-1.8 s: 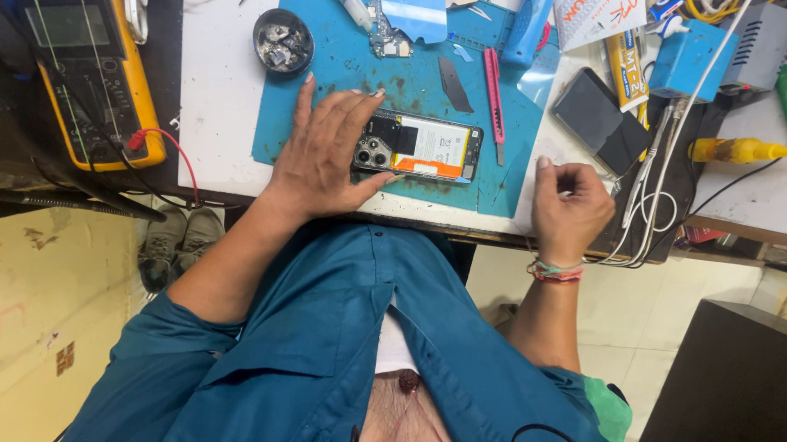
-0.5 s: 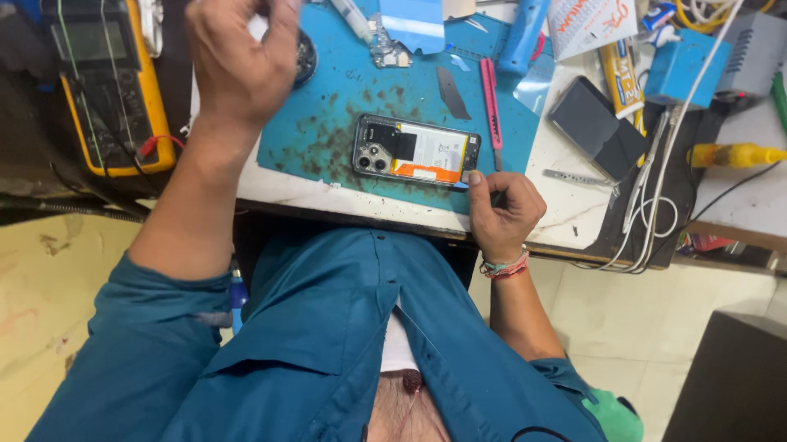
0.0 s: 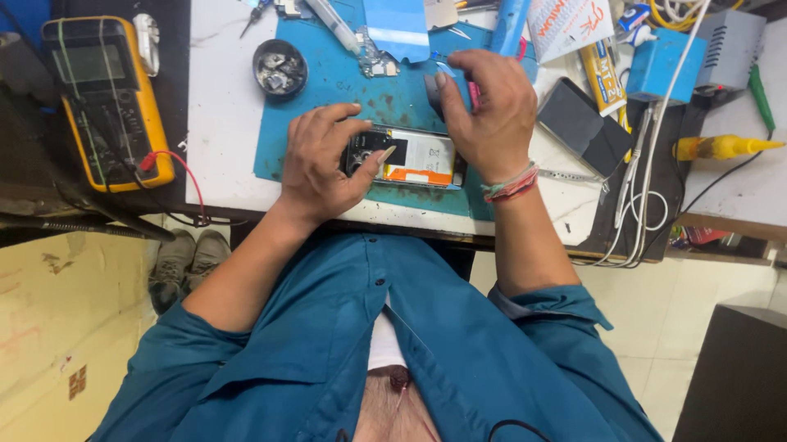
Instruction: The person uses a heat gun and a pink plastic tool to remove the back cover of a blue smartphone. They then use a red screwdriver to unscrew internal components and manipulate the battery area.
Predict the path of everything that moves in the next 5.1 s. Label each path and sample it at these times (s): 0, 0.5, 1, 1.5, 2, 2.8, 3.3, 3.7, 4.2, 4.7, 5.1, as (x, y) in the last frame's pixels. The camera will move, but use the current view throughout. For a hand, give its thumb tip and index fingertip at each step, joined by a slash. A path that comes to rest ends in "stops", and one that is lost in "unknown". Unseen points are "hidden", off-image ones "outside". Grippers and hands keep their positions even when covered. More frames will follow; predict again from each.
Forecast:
red precision screwdriver: hidden hidden hidden hidden hidden (451, 110) (415, 131) (413, 136) hidden hidden hidden
left hand: (380, 155)/(365, 128) (379, 153)/(364, 128) (367, 138)/(360, 119) (365, 134)/(360, 119) (364, 132)/(357, 119) (362, 167)/(342, 114) (386, 196)/(355, 113) (387, 195)/(355, 112) (387, 193)/(354, 111) (384, 189)/(354, 110) (380, 187)/(355, 110)
right hand: (449, 78)/(459, 64) (635, 38)/(644, 8) (618, 43)/(614, 28) (599, 41)/(606, 30) (601, 11)/(613, 11) (472, 106)/(493, 75) (428, 130)/(439, 104) (425, 136)/(437, 112) (391, 140)/(389, 125) (391, 136)/(380, 117) (390, 130)/(377, 112)

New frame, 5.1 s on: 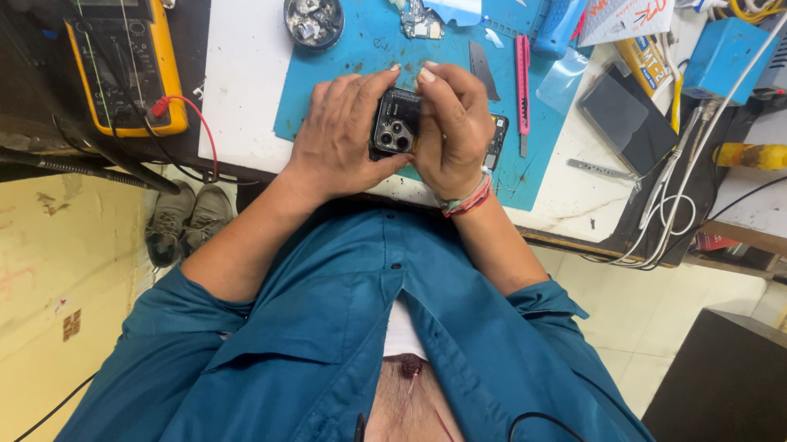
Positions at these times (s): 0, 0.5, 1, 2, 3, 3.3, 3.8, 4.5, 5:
red precision screwdriver: hidden hidden hidden (454, 86) (426, 82) (429, 73) (435, 77) (449, 72) (410, 76)
left hand: (405, 159)/(395, 69) (409, 163)/(395, 70) (412, 166)/(396, 72) (390, 118)/(384, 116) (413, 160)/(386, 61) (416, 170)/(393, 63) (413, 168)/(395, 63) (381, 104)/(377, 97) (361, 84)/(359, 73)
right hand: (429, 98)/(422, 74) (427, 94)/(422, 69) (442, 96)/(441, 66) (462, 91)/(492, 56) (436, 77)/(430, 49) (432, 79)/(432, 47) (442, 77)/(445, 45) (458, 76)/(485, 46) (415, 90)/(425, 70)

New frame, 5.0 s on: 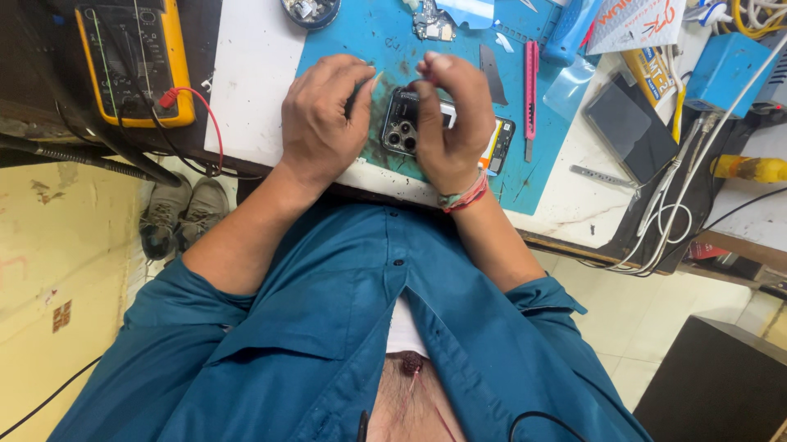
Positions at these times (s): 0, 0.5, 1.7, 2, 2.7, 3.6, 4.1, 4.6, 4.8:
red precision screwdriver: (421, 74) (408, 66) (409, 72) (436, 64) (430, 92) (411, 93) (399, 94) (422, 76) (443, 79)
left hand: (369, 80)/(367, 69) (359, 92)/(357, 49) (388, 112)/(381, 102) (393, 107)/(386, 87) (371, 78)/(373, 64) (380, 111)/(392, 93) (374, 115)/(386, 99) (383, 119)/(391, 97) (395, 119)/(391, 100)
right hand: (424, 87)/(436, 68) (407, 69)/(404, 41) (420, 68)/(417, 34) (448, 66)/(478, 29) (434, 99)/(459, 67) (404, 89)/(399, 67) (408, 87)/(400, 64) (424, 84)/(435, 48) (458, 86)/(494, 54)

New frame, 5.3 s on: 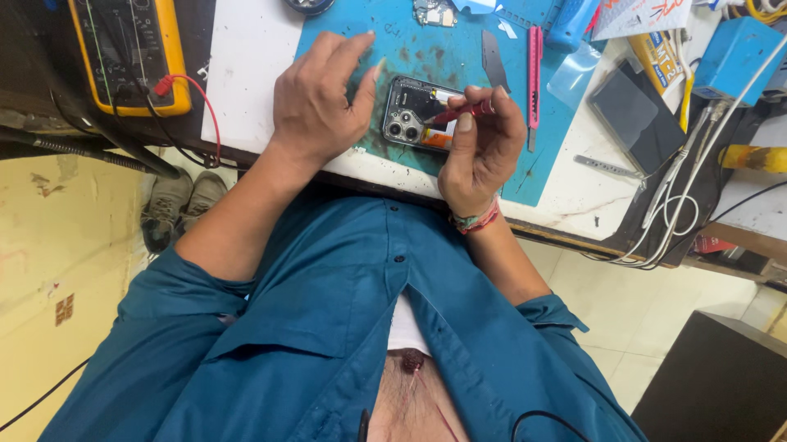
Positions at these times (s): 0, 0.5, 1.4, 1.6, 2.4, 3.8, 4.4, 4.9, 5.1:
red precision screwdriver: (457, 112) (442, 126) (432, 112) (430, 114) (454, 93) (434, 125) (436, 120) (448, 111) (469, 105)
left hand: (373, 70)/(368, 35) (377, 77)/(376, 44) (401, 144)/(406, 45) (401, 142)/(406, 45) (404, 137)/(406, 104) (389, 119)/(390, 69) (399, 144)/(400, 101) (404, 146)/(403, 109) (402, 120)/(393, 112)
right hand: (465, 121)/(498, 91) (437, 123)/(456, 111) (448, 100)/(449, 79) (447, 104)/(446, 83) (465, 101)/(494, 71) (444, 124)/(445, 105) (439, 124)/(442, 103) (459, 117)/(488, 85) (485, 112)/(522, 87)

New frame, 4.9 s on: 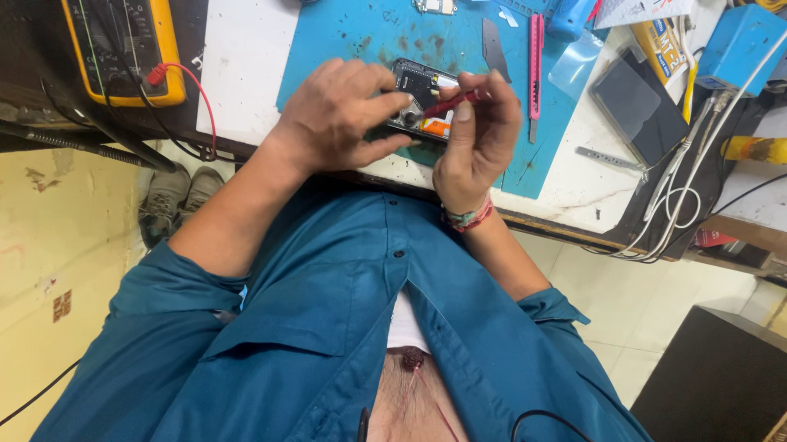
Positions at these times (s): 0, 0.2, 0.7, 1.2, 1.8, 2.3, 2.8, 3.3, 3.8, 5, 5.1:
red precision screwdriver: (449, 103) (470, 96) (429, 100) (414, 94) (396, 83) (398, 76) (399, 68) (467, 64) (408, 106) hidden hidden
left hand: (404, 140)/(402, 101) (401, 113)/(392, 104) (362, 57)/(364, 21) (369, 65)/(371, 39) (382, 90)/(382, 69) (383, 94)/(383, 73) (378, 94)/(386, 72) (382, 77)/(377, 72) (368, 66)/(366, 47) (383, 128)/(380, 97) (383, 133)/(380, 96)
right hand: (460, 109)/(490, 76) (486, 104)/(524, 78) (435, 110)/(461, 85) (417, 102)/(428, 86) (398, 82)/(396, 59) (403, 78)/(395, 57) (400, 77)/(403, 45) (472, 71)/(512, 40) (417, 109)/(430, 85) (392, 106)/(378, 88) (387, 101)/(383, 78)

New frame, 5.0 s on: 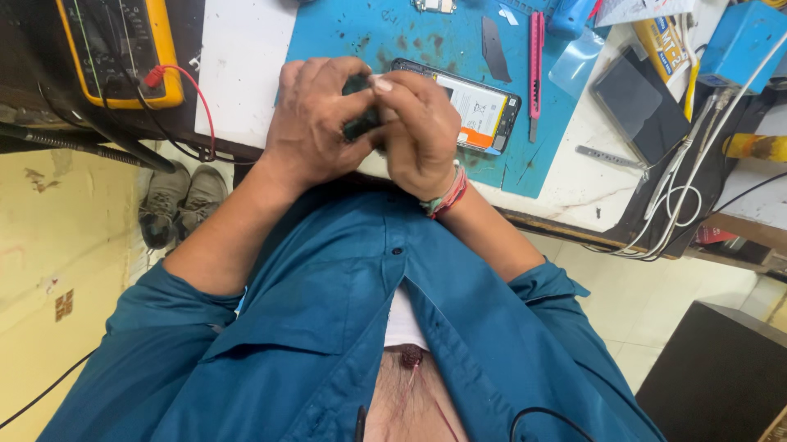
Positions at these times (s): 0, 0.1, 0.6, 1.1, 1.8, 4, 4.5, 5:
red precision screwdriver: hidden hidden hidden (444, 82) (432, 86) (484, 43) stops
left hand: (383, 129)/(380, 99) (384, 134)/(381, 98) (383, 132)/(380, 106) (380, 115)/(379, 99) (373, 116)/(373, 80) (358, 98)/(351, 74) (426, 105)/(448, 89) (421, 84)/(425, 60)
right hand: (393, 108)/(378, 91) (388, 103)/(383, 80) (387, 109)/(377, 86) (460, 89)/(494, 58) (441, 97)/(470, 70) outside (561, 64)/(572, 46) (612, 0)/(623, 0)

